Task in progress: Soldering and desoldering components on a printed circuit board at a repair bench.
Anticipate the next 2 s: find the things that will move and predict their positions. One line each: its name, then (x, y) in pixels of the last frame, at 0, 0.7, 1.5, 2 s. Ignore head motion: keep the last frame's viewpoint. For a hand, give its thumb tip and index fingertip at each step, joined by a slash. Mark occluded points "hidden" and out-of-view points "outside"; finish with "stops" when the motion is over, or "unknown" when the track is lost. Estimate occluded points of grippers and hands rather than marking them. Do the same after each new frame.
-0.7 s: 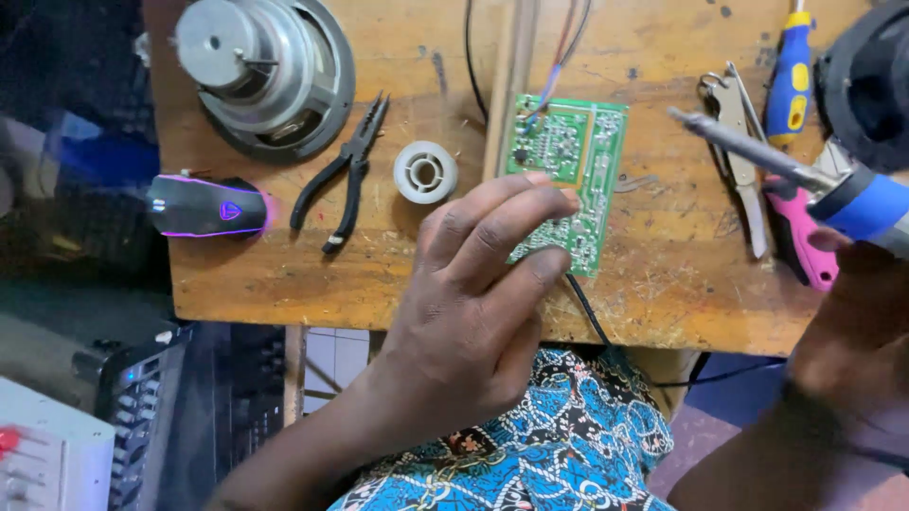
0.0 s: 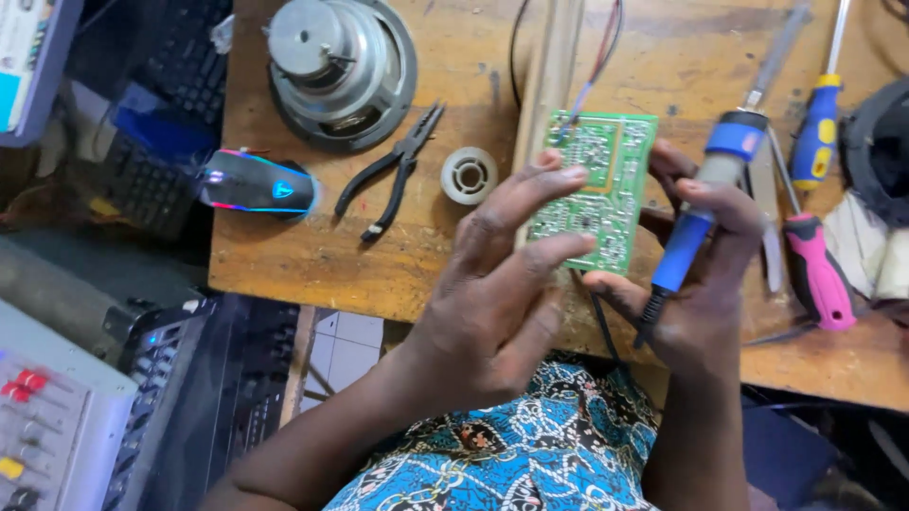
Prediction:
blue soldering iron: (721, 170) (737, 171) (817, 215) outside
white solder wire spool: (469, 175) (459, 166) (690, 160) (664, 169)
green circuit board with attached wooden panel: (591, 192) (636, 189) (688, 251) (688, 251)
left hand: (555, 289)/(592, 250) (460, 185)/(460, 145) (688, 216)/(754, 140) (706, 221)/(740, 144)
right hand: (595, 289)/(690, 202) (603, 278)/(696, 202) (719, 291)/(769, 232) outside

